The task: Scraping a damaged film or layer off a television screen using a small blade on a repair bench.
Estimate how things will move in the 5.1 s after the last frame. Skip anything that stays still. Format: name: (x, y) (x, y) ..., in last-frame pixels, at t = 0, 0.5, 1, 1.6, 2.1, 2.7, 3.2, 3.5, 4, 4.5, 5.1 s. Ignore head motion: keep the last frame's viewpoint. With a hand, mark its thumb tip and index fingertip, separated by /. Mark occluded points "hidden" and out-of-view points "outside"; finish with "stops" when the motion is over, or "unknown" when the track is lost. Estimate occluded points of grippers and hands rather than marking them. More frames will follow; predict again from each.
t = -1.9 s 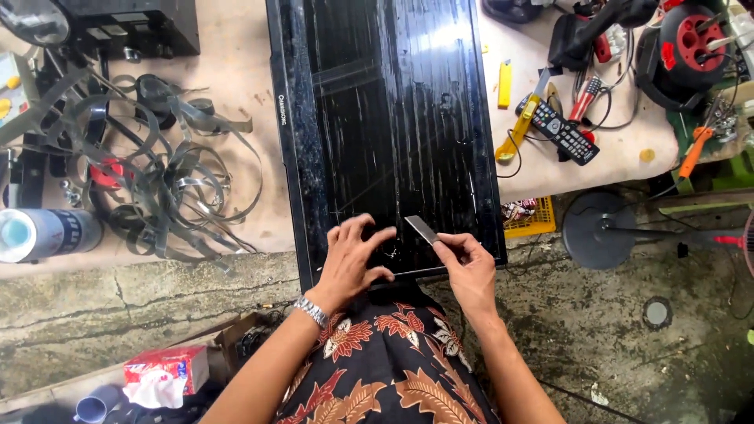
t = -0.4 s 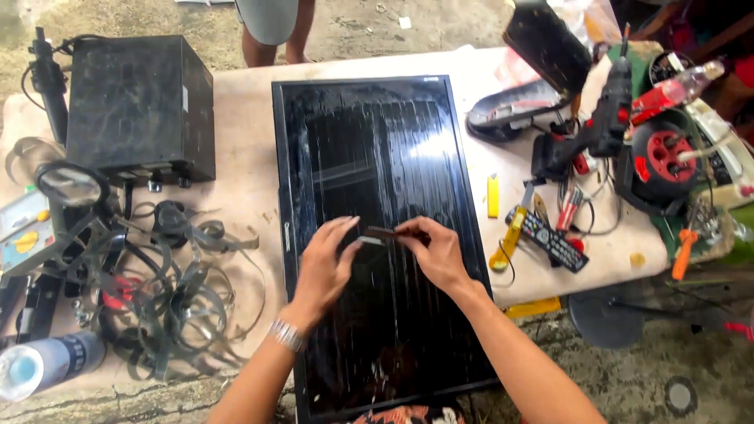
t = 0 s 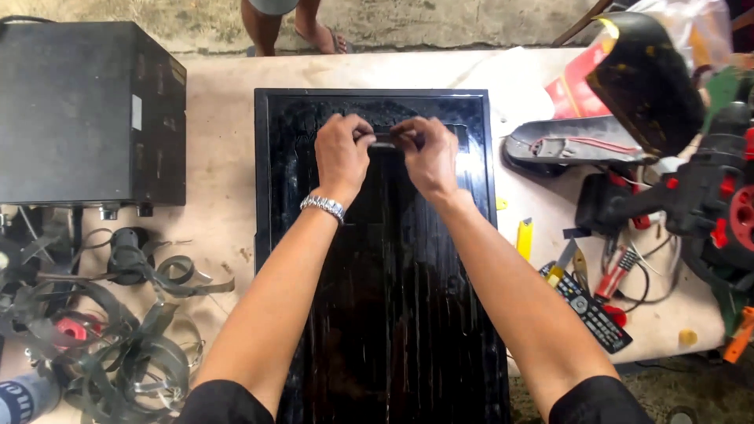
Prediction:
small metal scraper blade: (383, 137) (382, 191) (390, 330) outside outside (308, 367) (290, 312) (286, 222) (300, 149) (300, 147) (299, 137)
left hand: (370, 138)/(369, 134) (369, 189)/(367, 191) (380, 328)/(374, 330) outside outside/(278, 407) (304, 363)/(307, 355) (278, 306)/(281, 303) (280, 214)/(275, 209) (290, 145)/(285, 144) (293, 140)/(290, 140) (291, 133)/(288, 131)
right hand: (396, 138)/(392, 130) (400, 195)/(395, 196) (409, 340)/(403, 345) outside outside/(363, 422) (318, 374)/(315, 364) (304, 321)/(299, 313) (298, 227)/(292, 217) (308, 152)/(304, 141) (309, 146)/(308, 137) (308, 137)/(305, 129)

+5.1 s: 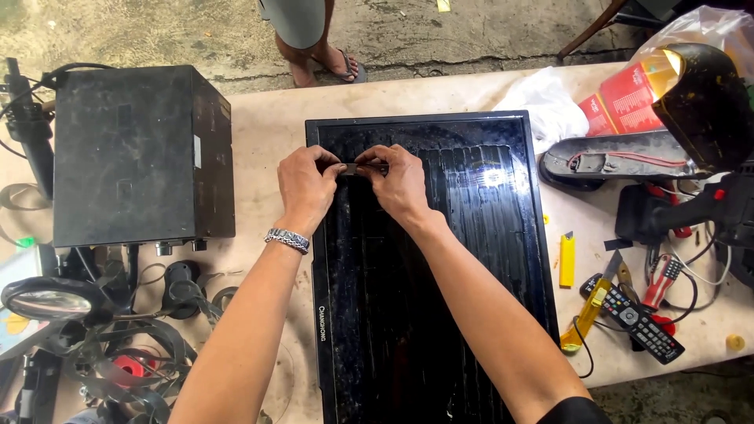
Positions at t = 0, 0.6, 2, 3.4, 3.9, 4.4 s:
small metal scraper blade: (351, 168) (353, 165) (610, 331) hidden hidden hidden
left hand: (342, 165)/(340, 163) (345, 159)/(347, 159) (514, 328)/(502, 260) unknown
right hand: (360, 168)/(357, 161) (362, 166)/(358, 156) (614, 346)/(613, 331) (725, 327)/(738, 322) (696, 200)/(687, 191) outside

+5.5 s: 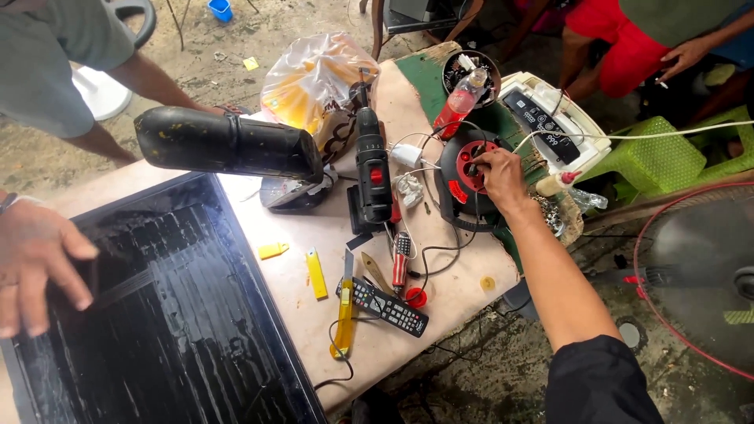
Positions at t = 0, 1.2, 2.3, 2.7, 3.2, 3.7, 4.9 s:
small metal scraper blade: hidden outside outside outside outside (316, 376) (403, 408)
black flat-screen television: (165, 342) (165, 342) (165, 342) (165, 342) (165, 342) (165, 342) (203, 340)
black power plug with cord: (477, 168) (460, 172) (463, 192) (463, 192) (463, 192) (463, 192) hidden
right hand: (480, 161)/(474, 155) (467, 175)/(465, 162) outside outside outside (320, 393)/(323, 374) (406, 420)/(409, 420)

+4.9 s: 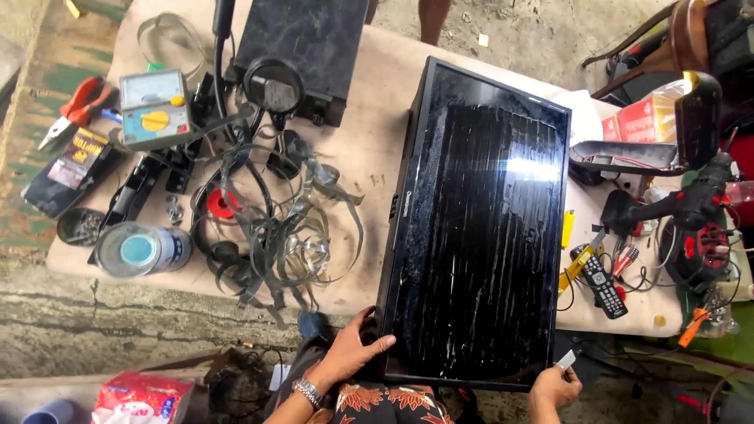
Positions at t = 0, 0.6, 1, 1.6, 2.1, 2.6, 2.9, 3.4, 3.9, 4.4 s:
small metal scraper blade: (565, 360) (559, 357) (556, 355) (533, 390) (510, 423) (528, 407) (537, 398) (591, 380) (668, 354) outside
black flat-screen television: (483, 218) (479, 219) (477, 227) (464, 231) (456, 215) (434, 210) (446, 227) (481, 227) (514, 246) (556, 217)
left hand: (394, 338)/(373, 307) (394, 336)/(394, 345) (401, 327)/(370, 315) (458, 51)/(445, 49) (514, 79)/(475, 85) (436, 56)/(407, 55) (390, 187)/(373, 177) (407, 325)/(395, 322) (424, 287)/(412, 311) (515, 248)/(487, 285)

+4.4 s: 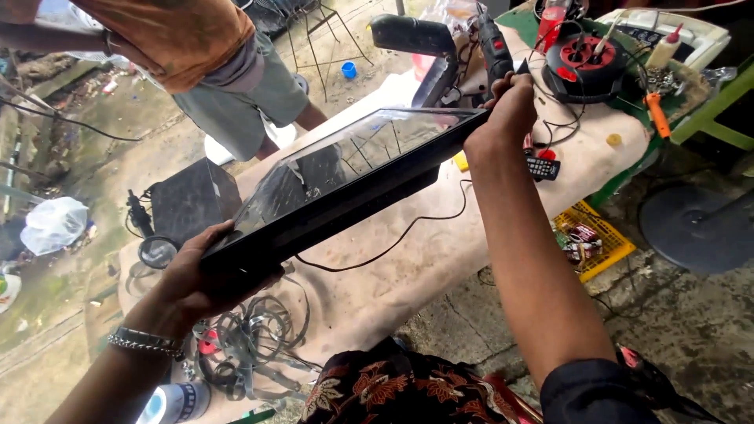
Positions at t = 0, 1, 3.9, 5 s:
black flat-screen television: (348, 171) (364, 191) hidden hidden
left hand: (237, 221)/(259, 252) (272, 279)/(293, 280) unknown
right hand: (511, 81)/(509, 77) (386, 287)/(393, 289) unknown

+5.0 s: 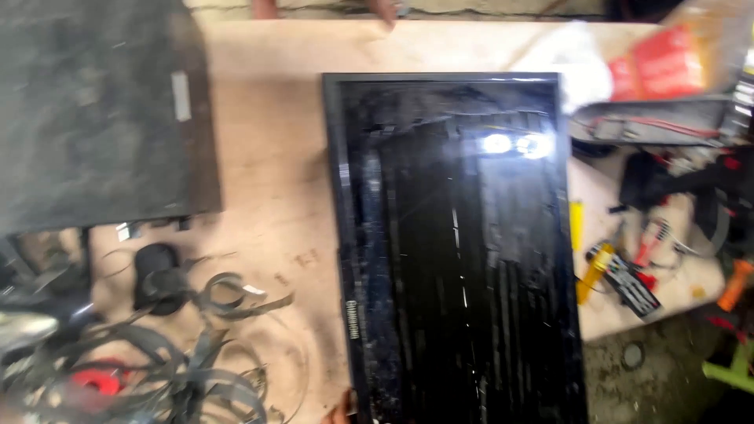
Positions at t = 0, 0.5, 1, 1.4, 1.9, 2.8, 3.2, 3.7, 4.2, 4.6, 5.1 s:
small metal scraper blade: hidden hidden hidden (642, 233) (630, 387) (470, 114) (474, 119) (470, 137) (489, 258) (498, 372) outside

